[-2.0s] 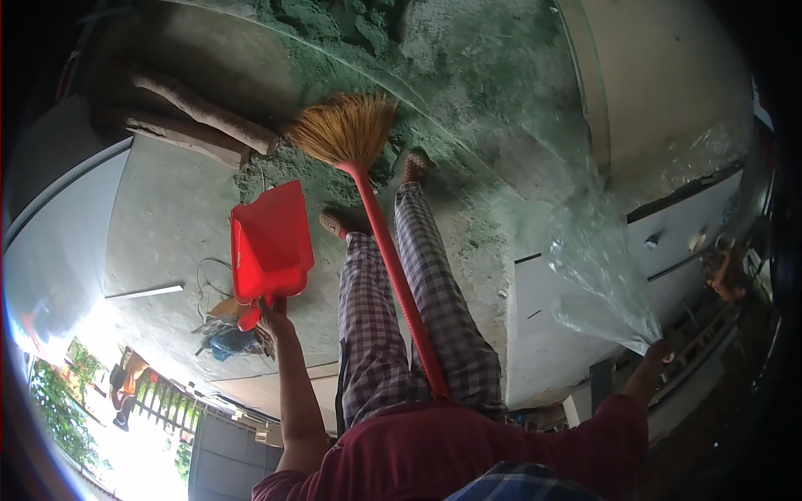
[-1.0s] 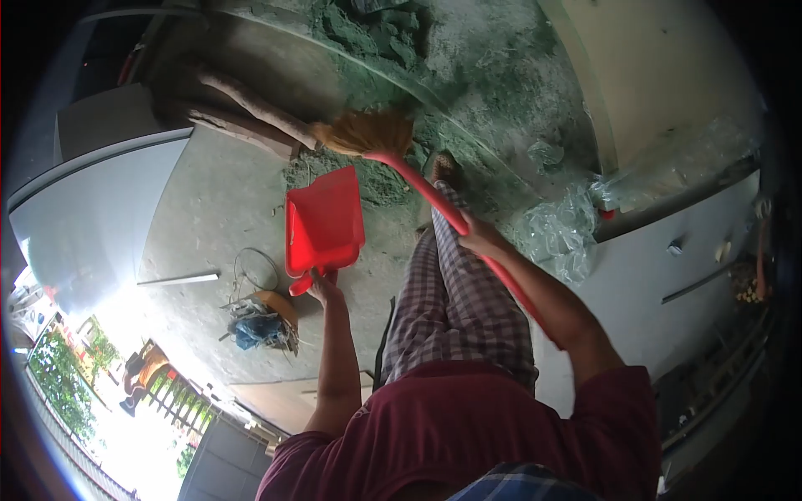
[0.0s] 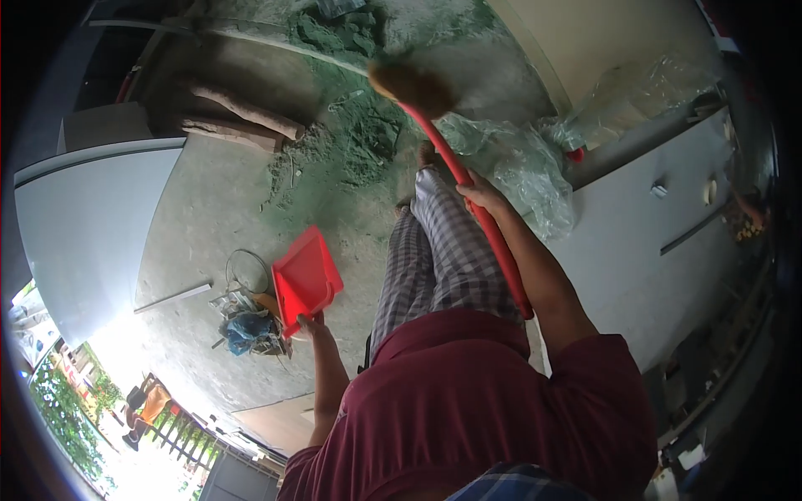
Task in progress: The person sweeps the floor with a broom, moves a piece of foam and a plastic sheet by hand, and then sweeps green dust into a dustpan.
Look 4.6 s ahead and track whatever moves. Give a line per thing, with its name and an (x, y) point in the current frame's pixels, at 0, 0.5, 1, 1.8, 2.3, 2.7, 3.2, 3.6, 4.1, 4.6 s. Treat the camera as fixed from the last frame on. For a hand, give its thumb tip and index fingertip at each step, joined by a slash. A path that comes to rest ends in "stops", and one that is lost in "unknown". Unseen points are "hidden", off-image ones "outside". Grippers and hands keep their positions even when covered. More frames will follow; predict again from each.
red plastic dustpan: (305, 278) (323, 243) (320, 261) (293, 263) (305, 281) (300, 254) (318, 246) (326, 241) (332, 213) (342, 226)
straw broom with red handle: (446, 153) (530, 169) (443, 178) (459, 217) (520, 257) (456, 212) (542, 151) (480, 87) (489, 75) (479, 64)
left hand: (298, 311)/(293, 310) (311, 278)/(305, 277) (312, 297)/(303, 297) (287, 301)/(276, 300) (296, 312)/(287, 313) (292, 287)/(282, 288) (310, 281)/(302, 283) (320, 284)/(318, 283) (325, 252)/(316, 255) (336, 260)/(331, 263)
right hand: (458, 186)/(459, 170) (527, 182)/(528, 176) (462, 210)/(464, 207) (466, 232)/(466, 235) (530, 272)/(526, 273) (472, 228)/(473, 235) (534, 167)/(536, 168) (461, 89)/(465, 88) (491, 91)/(496, 88) (478, 70)/(483, 70)

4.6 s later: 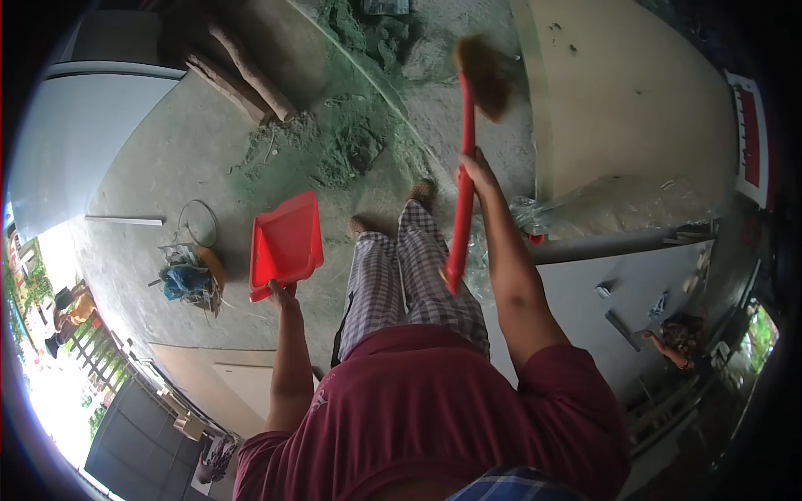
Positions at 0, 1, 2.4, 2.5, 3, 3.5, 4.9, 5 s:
red plastic dustpan: (286, 244) (296, 232) (370, 84) (379, 89) (367, 166) (366, 200) (321, 124) (324, 109)
straw broom with red handle: (469, 144) (507, 171) (575, 95) (559, 114) (572, 100) (553, 81) outside outside
left hand: (271, 275)/(266, 273) (281, 260)/(267, 259) (340, 112)/(328, 118) (347, 117)/(335, 124) (350, 214)/(342, 214) (357, 248)/(352, 249) (312, 171)/(303, 177) (312, 144)/(304, 154)
right hand: (462, 154)/(468, 154) (519, 238)/(524, 211) (581, 125)/(574, 116) (554, 123)/(552, 117) (577, 123)/(573, 124) (550, 87)/(552, 95) (629, 25)/(622, 21) (643, 14)/(638, 11)

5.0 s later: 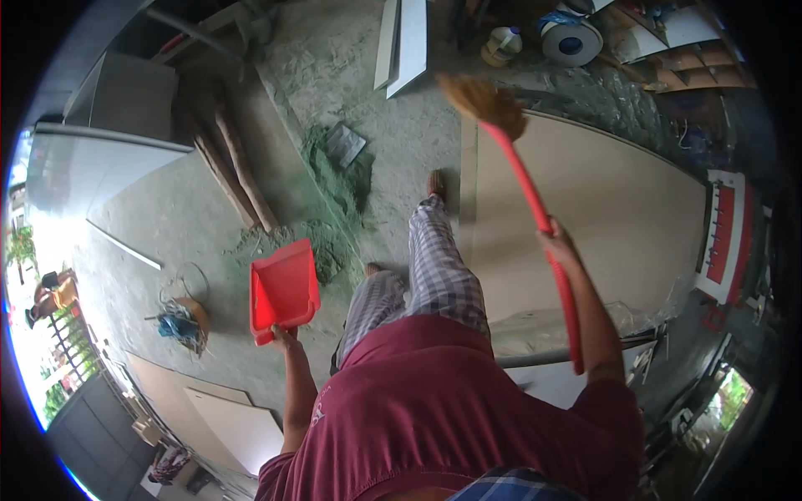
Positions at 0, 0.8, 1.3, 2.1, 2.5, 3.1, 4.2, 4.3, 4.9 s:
red plastic dustpan: (283, 289) (309, 190) (320, 226) (324, 225) (320, 238) (325, 241) (319, 204) (319, 212) (296, 292)
straw broom with red handle: (533, 198) (588, 100) (532, 88) (581, 77) (551, 46) (553, 49) (484, 119) (465, 125) (445, 174)
left hand: (275, 318)/(272, 316) (294, 231)/(291, 236) (309, 266)/(307, 273) (317, 267)/(314, 271) (314, 279)/(312, 284) (320, 282)/(318, 286) (306, 246)/(305, 248) (305, 253)/(304, 254) (288, 324)/(288, 323)
right hand: (540, 227)/(545, 215) (605, 120)/(603, 112) (550, 98)/(549, 93) (611, 86)/(604, 77) (584, 51)/(567, 39) (585, 56)/(569, 45) (485, 124)/(484, 132) (461, 129)/(464, 137) (441, 176)/(443, 186)

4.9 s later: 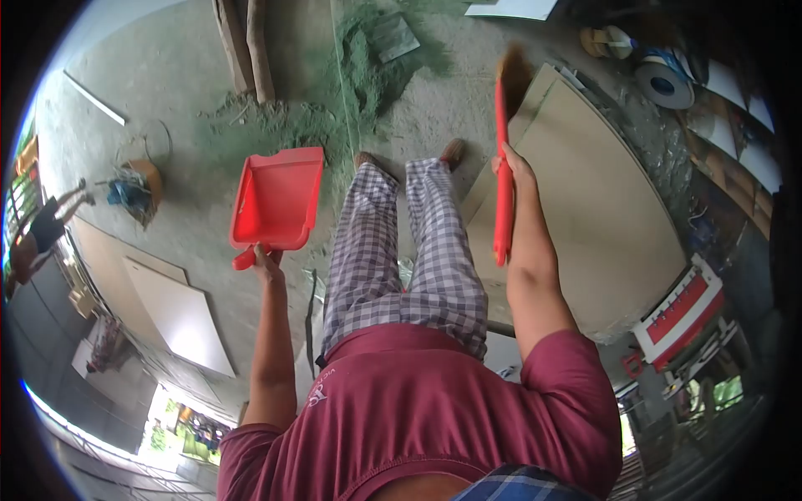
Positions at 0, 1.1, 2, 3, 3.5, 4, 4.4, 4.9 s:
red plastic dustpan: (277, 202) (296, 223) (279, 147) (246, 215) (273, 181) (289, 138) (296, 122) (290, 105)
straw broom with red handle: (504, 140) (412, 176) (454, 77) (393, 130) (377, 160) (372, 146) (381, 148) (391, 121)
left hand: (259, 241)/(258, 237) (284, 257)/(284, 254) (261, 179)/(249, 177) (241, 229)/(232, 226) (262, 194)/(254, 188) (276, 149)/(268, 141) (282, 131)/(275, 123) (278, 111)/(273, 103)
right hand: (499, 140)/(494, 149) (422, 197)/(419, 190) (442, 83)/(447, 76) (395, 157)/(409, 144) (379, 190)/(391, 178) (370, 184)/(386, 172) (377, 192)/(395, 181) (393, 142)/(408, 131)

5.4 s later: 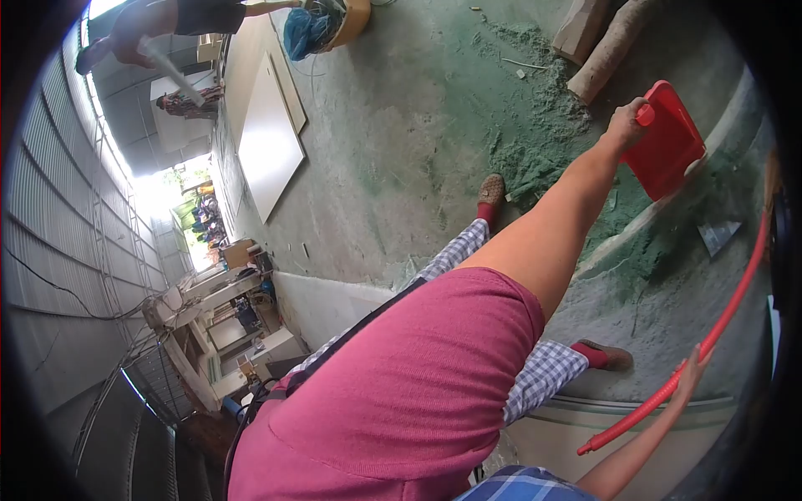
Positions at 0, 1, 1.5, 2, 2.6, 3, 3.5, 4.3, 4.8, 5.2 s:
red plastic dustpan: (662, 140) (652, 135) (648, 134) (643, 131) (635, 132) (622, 155) (619, 154) (609, 148) (600, 156) (601, 157)
straw broom with red handle: (739, 294) (689, 274) (673, 260) (638, 244) (684, 316) (632, 324) (617, 286) (603, 271) (673, 310) (604, 295)
small silvery plastic packet: (717, 235) (717, 235) (717, 235) (666, 177) (621, 209) (621, 209) (621, 209) hidden hidden hidden
left hand: (648, 123)/(647, 104) (633, 111)/(632, 95) (635, 101)/(633, 90) (639, 98)/(641, 94) (625, 109)/(629, 96) (598, 131)/(604, 122) (597, 136)/(602, 123) (592, 138)/(597, 124) (580, 149)/(582, 134) (581, 150)/(583, 135)
right hand: (702, 343)/(711, 345) (646, 314)/(664, 315) (624, 300)/(643, 301) (583, 291)/(604, 287) (566, 419)/(593, 411) (557, 389)/(565, 385) (547, 356)/(556, 350) (520, 381)/(544, 370) (628, 362)/(655, 356) (542, 365)/(573, 359)

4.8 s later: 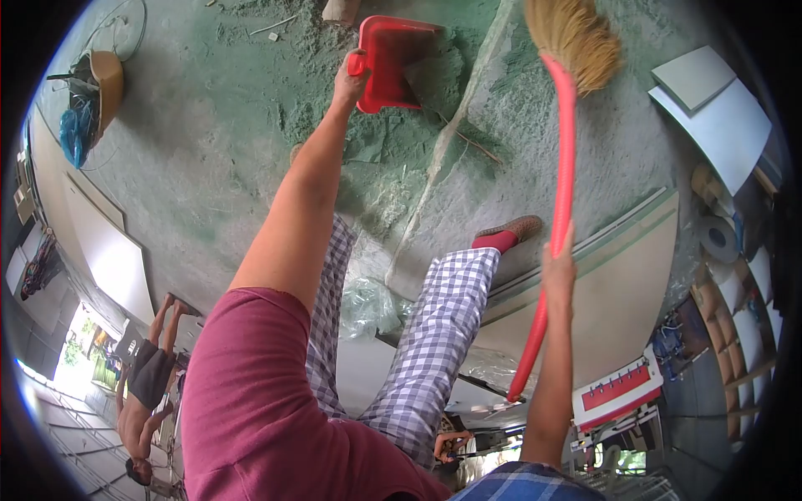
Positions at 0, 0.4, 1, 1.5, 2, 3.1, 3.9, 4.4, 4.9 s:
red plastic dustpan: (395, 64) (397, 64) (381, 79) (370, 85) (349, 100) (163, 147) (81, 173) (67, 152) (64, 128)
straw broom with red handle: (566, 169) (480, 199) (492, 185) (424, 196) (527, 230) (349, 343) (212, 318) (100, 230) (97, 202)
left hand: (369, 70)/(364, 54) (370, 70)/(365, 54) (362, 89)/(354, 74) (355, 98)/(348, 84) (323, 129)/(314, 113) (153, 180)/(148, 163) (84, 204)/(86, 197) (66, 173)/(66, 173) (61, 129)/(59, 134)
right hand: (550, 244)/(575, 222) (463, 304)/(490, 278) (471, 338)/(484, 304) (439, 304)/(448, 282) (505, 398)/(481, 406) (355, 416)/(346, 429) (248, 403)/(248, 415) (107, 335)/(112, 351) (88, 300)/(92, 311)

